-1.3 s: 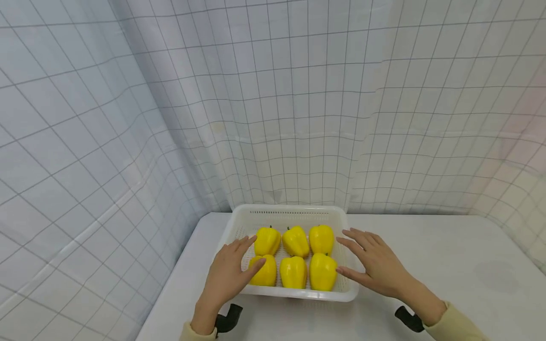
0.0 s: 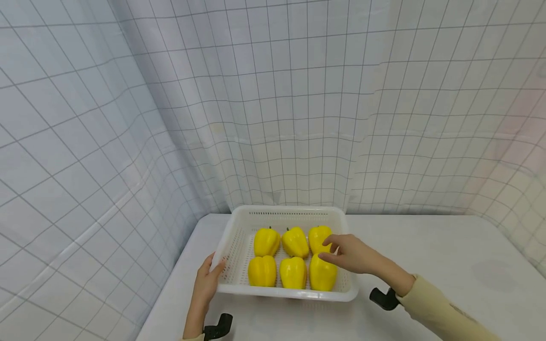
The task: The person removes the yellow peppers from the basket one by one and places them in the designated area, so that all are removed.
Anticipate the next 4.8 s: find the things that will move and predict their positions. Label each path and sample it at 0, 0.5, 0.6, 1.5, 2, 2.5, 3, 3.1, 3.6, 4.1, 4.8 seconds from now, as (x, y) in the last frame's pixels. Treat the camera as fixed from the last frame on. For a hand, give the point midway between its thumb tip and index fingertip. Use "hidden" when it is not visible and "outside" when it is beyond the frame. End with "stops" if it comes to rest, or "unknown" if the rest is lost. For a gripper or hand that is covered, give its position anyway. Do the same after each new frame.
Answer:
yellow bell pepper: (323, 273) (323, 273) (323, 273) (321, 272) (319, 272) (318, 272) (317, 270) (316, 269) (318, 261) (322, 250) (338, 231)
right hand: (313, 252) (310, 260) (309, 261) (307, 268) (303, 267) (298, 260) (297, 257) (296, 257) (297, 251) (306, 238) (329, 220)

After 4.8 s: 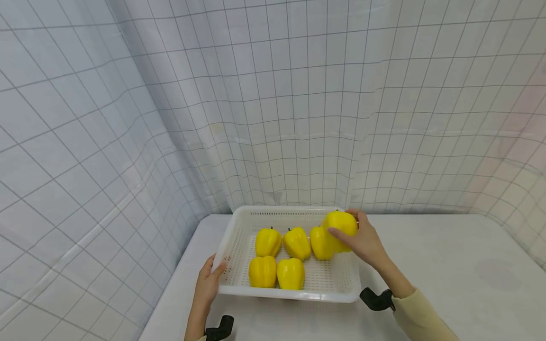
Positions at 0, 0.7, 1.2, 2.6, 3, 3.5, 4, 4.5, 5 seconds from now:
yellow bell pepper: (340, 231) (369, 223) (375, 230) (376, 243) stops
right hand: (331, 220) (361, 215) (368, 222) (369, 233) (371, 233) (371, 233) (373, 231) (374, 222) (350, 216)

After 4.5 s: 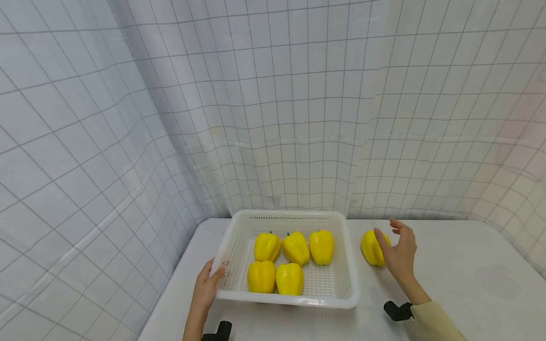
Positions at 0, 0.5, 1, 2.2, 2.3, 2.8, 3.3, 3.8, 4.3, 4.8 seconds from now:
right hand: (373, 226) (350, 221) (319, 223) (305, 237) (306, 238) (305, 243) (304, 244) (304, 241) stops

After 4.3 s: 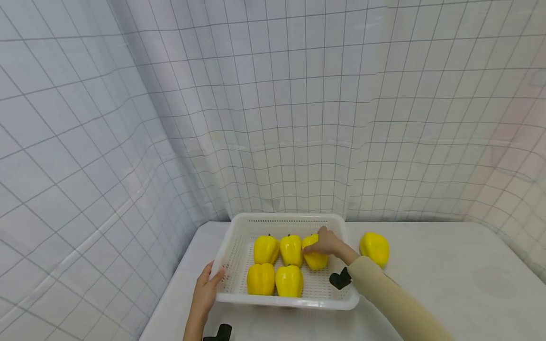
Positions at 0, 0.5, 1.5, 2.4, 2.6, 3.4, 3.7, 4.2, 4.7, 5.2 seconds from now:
yellow bell pepper: (316, 252) (314, 248) (314, 234) (320, 229) (325, 228) (349, 220) (362, 220) (385, 220) (399, 223) (406, 231)
right hand: (303, 241) (303, 239) (303, 224) (309, 219) (313, 218) (338, 210) (352, 210) (375, 210) (393, 214) (400, 222)

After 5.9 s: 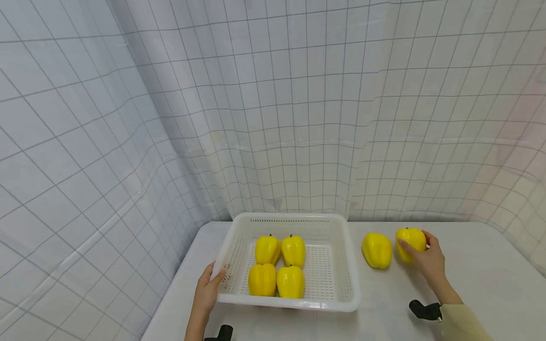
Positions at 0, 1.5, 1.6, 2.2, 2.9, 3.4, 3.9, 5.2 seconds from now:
right hand: (406, 235) (404, 240) (404, 240) (409, 235) (373, 219) (329, 225) (296, 238) (279, 271)

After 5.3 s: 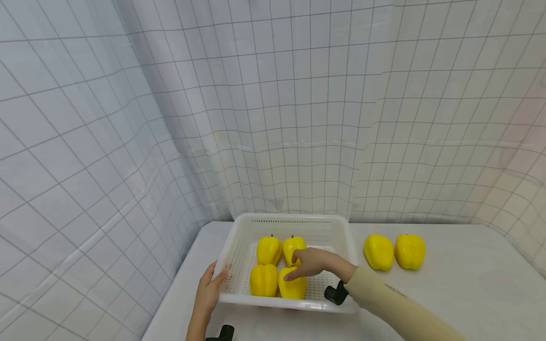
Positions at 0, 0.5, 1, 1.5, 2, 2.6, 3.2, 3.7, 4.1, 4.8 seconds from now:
yellow bell pepper: (293, 283) (292, 283) (292, 284) (293, 283) (293, 282) (292, 278) (293, 268) (298, 257) (307, 249) (329, 237)
right hand: (280, 272) (276, 275) (275, 277) (275, 277) (276, 275) (276, 267) (278, 259) (285, 247) (296, 237) (318, 226)

